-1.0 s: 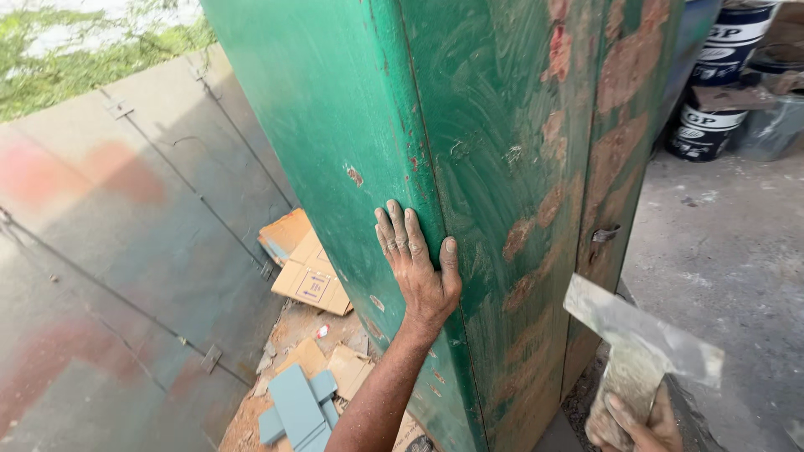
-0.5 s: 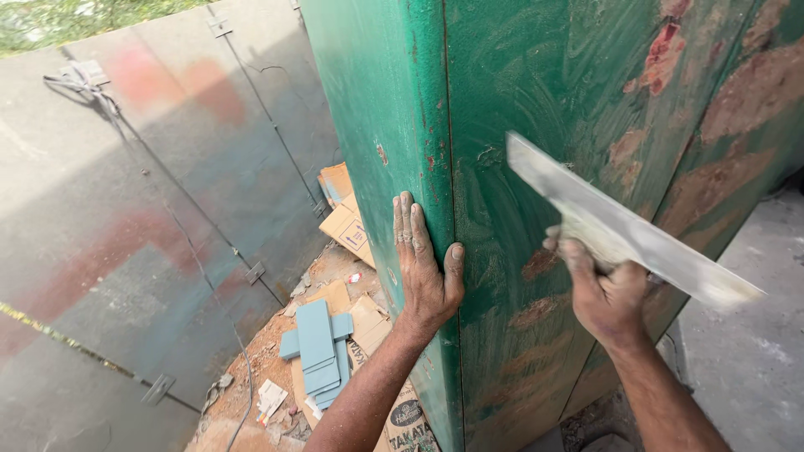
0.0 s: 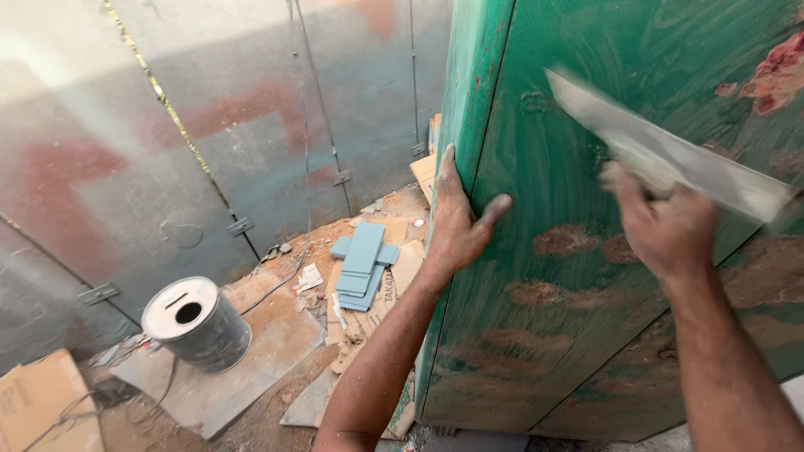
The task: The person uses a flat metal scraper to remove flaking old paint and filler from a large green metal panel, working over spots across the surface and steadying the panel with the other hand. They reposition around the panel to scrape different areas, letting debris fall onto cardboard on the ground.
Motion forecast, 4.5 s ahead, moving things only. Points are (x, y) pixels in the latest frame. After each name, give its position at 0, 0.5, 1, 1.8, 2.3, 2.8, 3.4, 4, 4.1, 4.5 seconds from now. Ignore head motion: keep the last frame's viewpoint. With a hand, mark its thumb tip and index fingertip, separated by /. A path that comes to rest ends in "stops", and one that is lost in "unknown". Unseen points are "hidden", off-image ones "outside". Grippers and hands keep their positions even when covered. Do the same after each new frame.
wide T-shaped metal scraper: (660, 153) (554, 104) (578, 78) (552, 132) (614, 185) (666, 240) (800, 11) outside (659, 26) (740, 10)
left hand: (505, 201)/(443, 148) (499, 224)/(421, 141) (510, 231)/(430, 149) (513, 233)/(428, 152) (505, 182)/(462, 150) (610, 219)/(614, 222) (524, 169)/(423, 112) (525, 168)/(414, 115) (523, 173)/(415, 116) (522, 179)/(413, 117)
right hand: (614, 167)/(632, 156) (564, 172)/(595, 133) (602, 126)/(634, 116) (577, 175)/(599, 174) (587, 232)/(594, 217) (608, 241)/(626, 213) (726, 82)/(747, 56) (714, 57)/(734, 39) (626, 87)/(651, 65) (667, 73)/(692, 42)

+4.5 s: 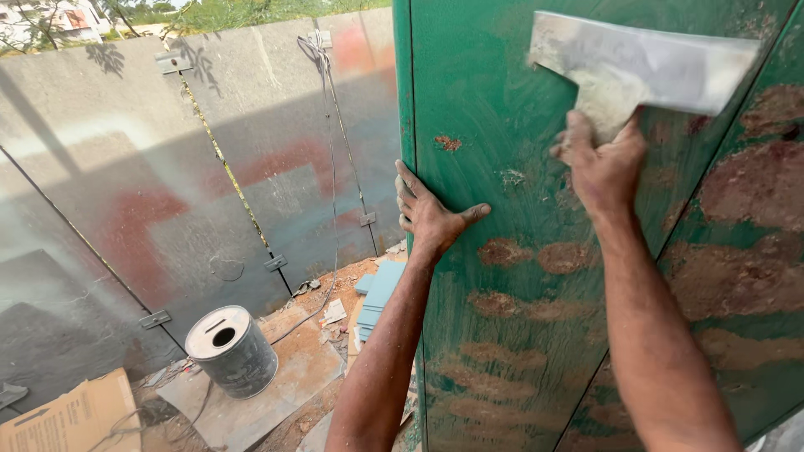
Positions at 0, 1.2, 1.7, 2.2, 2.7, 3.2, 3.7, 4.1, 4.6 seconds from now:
wide T-shaped metal scraper: (624, 73) (652, 66) (727, 95) (716, 37) (646, 69) (625, 99) (632, 246) (637, 290) (664, 200)
left hand: (487, 211)/(394, 164) (491, 217)/(397, 167) (486, 223)/(399, 168) (492, 216)/(401, 169) (490, 228)/(401, 169) (489, 224)/(397, 169) (475, 210)/(402, 175) (495, 205)/(414, 163) (522, 206)/(489, 143)
right hand: (579, 122)/(597, 97) (588, 122)/(601, 108) (663, 118)/(719, 94) (634, 94)/(634, 91) (629, 99)/(647, 86) (628, 117)/(630, 108) (624, 222)/(620, 210) (624, 317)/(616, 296) (644, 238)/(643, 227)

